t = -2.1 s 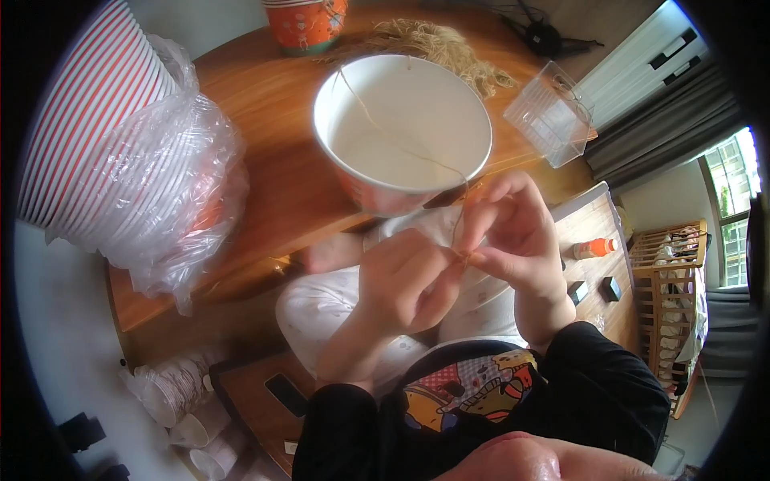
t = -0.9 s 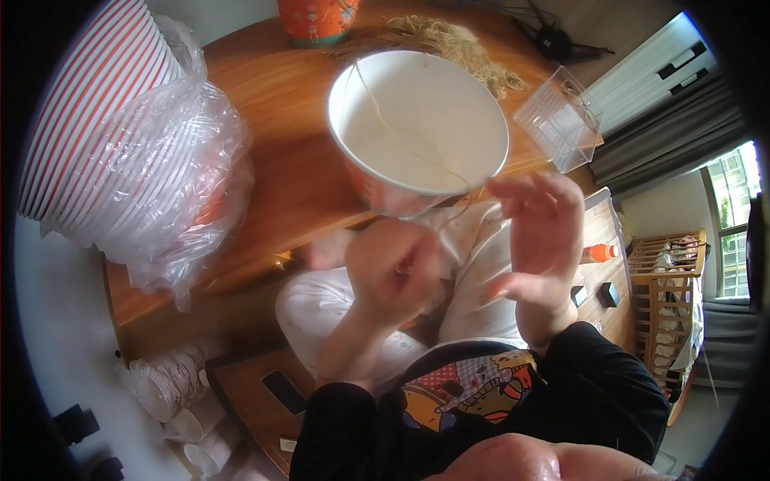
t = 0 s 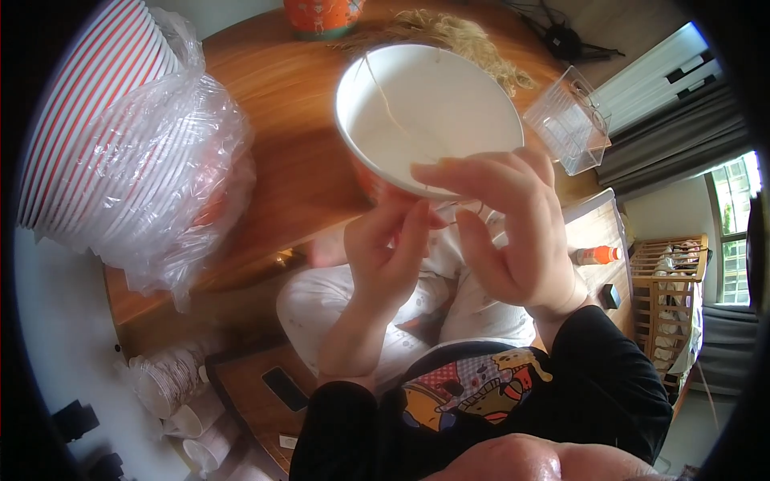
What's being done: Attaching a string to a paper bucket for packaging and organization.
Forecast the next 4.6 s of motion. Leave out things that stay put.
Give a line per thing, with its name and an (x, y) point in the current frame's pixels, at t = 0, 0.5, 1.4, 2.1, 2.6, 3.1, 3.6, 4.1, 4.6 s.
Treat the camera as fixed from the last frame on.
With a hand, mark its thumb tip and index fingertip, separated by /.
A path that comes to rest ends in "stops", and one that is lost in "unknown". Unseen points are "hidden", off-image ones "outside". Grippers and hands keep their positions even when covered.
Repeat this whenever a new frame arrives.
piece of twine string: (415, 147) (403, 135) (404, 131) (422, 153) (430, 162) (418, 156) (421, 159) (444, 147) (446, 151)
left hand: (417, 202)/(434, 212) (421, 205)/(435, 205) (422, 207)/(436, 206) (393, 224)/(401, 215) (408, 216)/(417, 209) (409, 224)/(406, 211) (413, 223)/(412, 211) (431, 221)/(425, 210) (431, 220)/(422, 211)
right hand: (470, 210)/(454, 166) (459, 197)/(444, 149) (463, 193)/(434, 148) (473, 233)/(458, 210) (457, 261)/(459, 259) (469, 205)/(463, 189) (466, 213)/(474, 205) (468, 229)/(482, 216) (465, 237)/(482, 229)

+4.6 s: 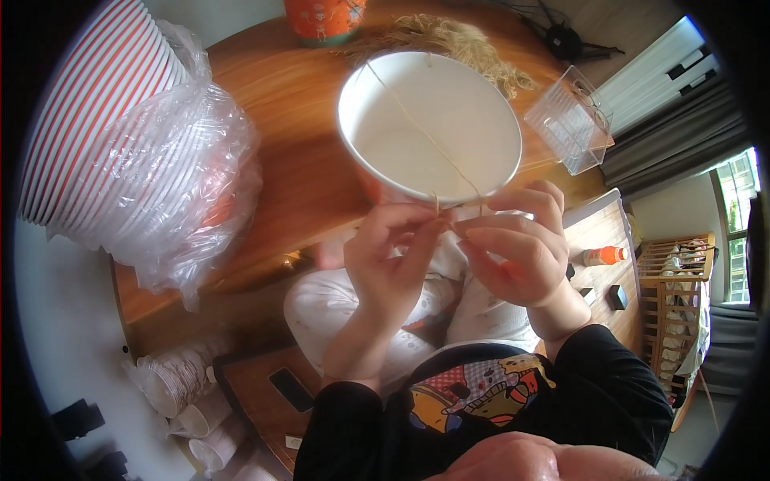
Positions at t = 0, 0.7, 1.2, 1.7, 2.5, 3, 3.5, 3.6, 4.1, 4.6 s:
piece of twine string: (443, 154) (440, 153) (430, 156) (428, 155) (435, 151) (430, 148) (426, 149) (427, 150) (425, 149) (415, 152)
left hand: (431, 221)/(421, 212) (437, 222)/(422, 212) (435, 225)/(422, 211) (432, 223)/(421, 212) (445, 237)/(443, 208) (437, 233)/(435, 208) (444, 230)/(442, 208) (441, 228)/(439, 208) (428, 228)/(422, 209) (420, 230)/(415, 218)
right hand: (464, 236)/(478, 228) (457, 248)/(474, 238) (462, 233)/(478, 218) (459, 230)/(471, 223) (456, 234)/(470, 216) (455, 237)/(479, 214) (460, 232)/(476, 211) (460, 232)/(475, 212) (454, 232)/(468, 207) (441, 232)/(448, 205)

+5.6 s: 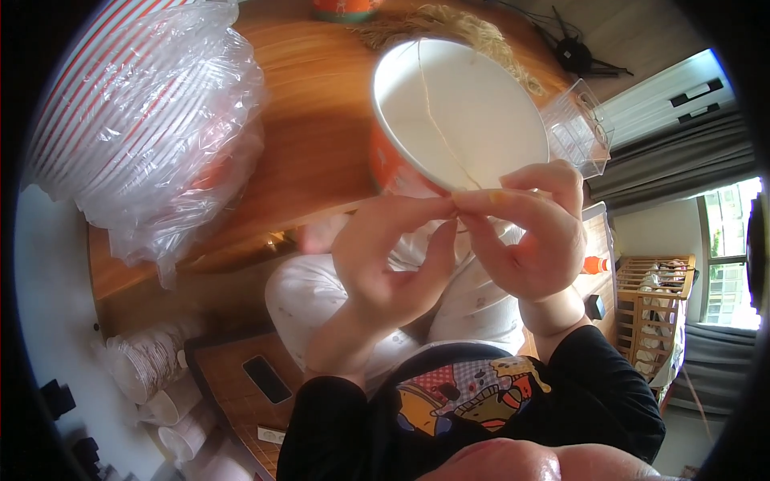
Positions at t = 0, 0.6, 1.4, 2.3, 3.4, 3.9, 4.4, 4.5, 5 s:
piece of twine string: (440, 135) (434, 135) (438, 136) (437, 137) (459, 134) stops
left hand: (437, 225)/(441, 203) (441, 221)/(438, 197) (440, 227)/(441, 208) (444, 227)/(450, 211) (462, 216)/(461, 200) (455, 217)/(455, 200) (455, 216)/(453, 198) (455, 214)/(453, 199) (448, 220)/(451, 202)
right hand: (467, 219)/(478, 186) (472, 213)/(524, 187) (475, 213)/(518, 200) (489, 216)/(512, 195) (476, 216)/(524, 185) (468, 227)/(485, 200) (468, 218)/(508, 196) stops

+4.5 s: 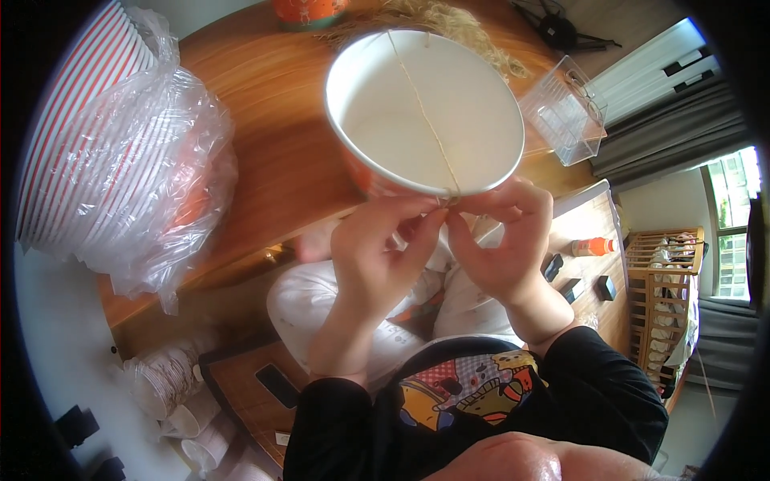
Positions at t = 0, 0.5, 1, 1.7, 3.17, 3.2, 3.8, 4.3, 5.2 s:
piece of twine string: (432, 126) (430, 128) (428, 132) (427, 133) (457, 144) (459, 145) (455, 153) (462, 148) (468, 145)
left hand: (434, 218)/(430, 203) (428, 225)/(428, 206) (424, 226)/(425, 209) (429, 220)/(423, 209) (425, 226)/(416, 220) (425, 225)/(415, 219) (418, 216)/(427, 212) (425, 218)/(426, 213) (448, 244)/(451, 221)
right hand: (450, 218)/(487, 195) (448, 220)/(484, 195) (447, 236)/(483, 208) (449, 236)/(475, 216) (451, 241)/(483, 235) (449, 240)/(481, 233) (452, 229)/(485, 238) (451, 234)/(468, 224) (459, 244)/(465, 229)

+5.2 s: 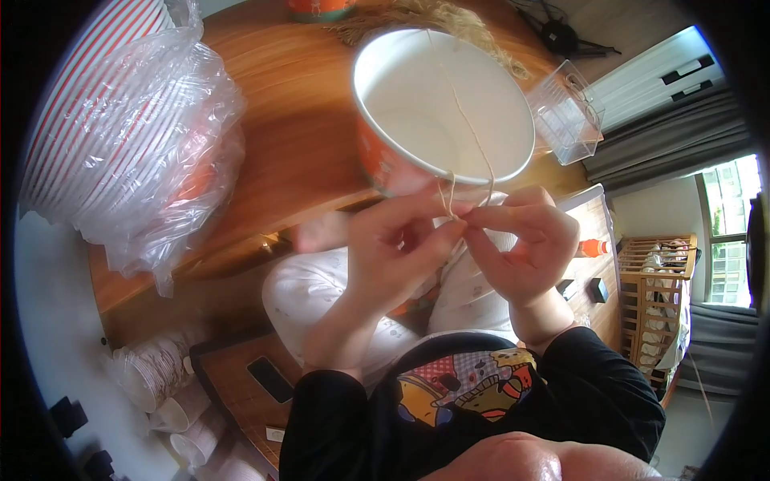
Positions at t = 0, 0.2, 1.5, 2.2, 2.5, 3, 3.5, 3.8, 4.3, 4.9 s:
orange paper bucket with white interior: (440, 114) (439, 114) (441, 110) (437, 110) (438, 113) (436, 111) (427, 113) (418, 110) (417, 111) (391, 138)
piece of twine string: (474, 135) (472, 134) (486, 146) (481, 147) (483, 150) (480, 157) (472, 167) (462, 167) (470, 151) (459, 211)
left hand: (452, 228)/(455, 206) (450, 230)/(456, 204) (441, 201)/(434, 197) (447, 206)/(444, 194) (449, 209)/(448, 197) (439, 198)/(433, 196) (424, 187)/(414, 184) (420, 188)/(402, 188) (399, 189)/(405, 141) (398, 227)/(407, 212)
right hand: (461, 230)/(469, 214) (460, 232)/(467, 216) (476, 243)/(500, 239) (465, 244)/(487, 257) (465, 243)/(490, 256) (469, 267)/(484, 256) (487, 277)/(498, 265) (493, 266)/(505, 255) (484, 231)/(503, 212) (493, 181)/(506, 158)

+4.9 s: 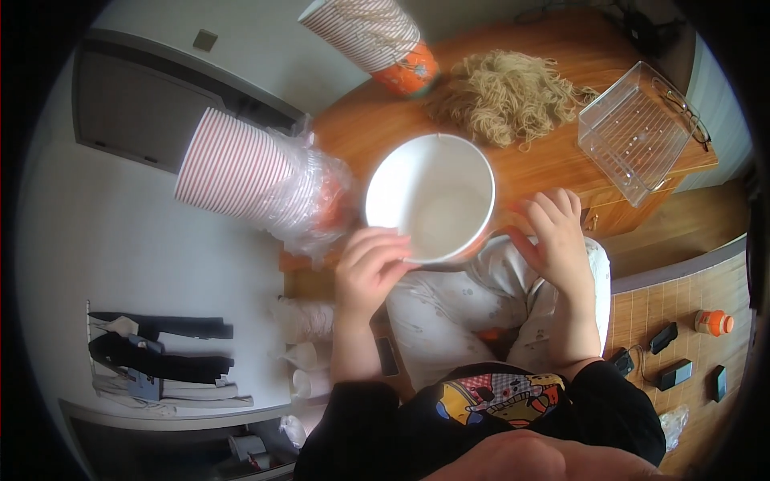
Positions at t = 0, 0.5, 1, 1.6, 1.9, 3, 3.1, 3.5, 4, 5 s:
orange paper bucket with white interior: (430, 200) (281, 19) outside outside outside outside stops
piece of twine string: (463, 255) hidden hidden (321, 7) (330, 7) hidden hidden hidden hidden hidden
left hand: (409, 260)/(401, 252) (267, 78)/(259, 68) outside outside/(306, 3) outside/(327, 2) outside outside unknown
right hand: (513, 230)/(516, 209) (505, 212)/(506, 196) (498, 212)/(502, 199) (501, 211)/(503, 200) (504, 212)/(507, 201) (503, 207)/(507, 199) stops

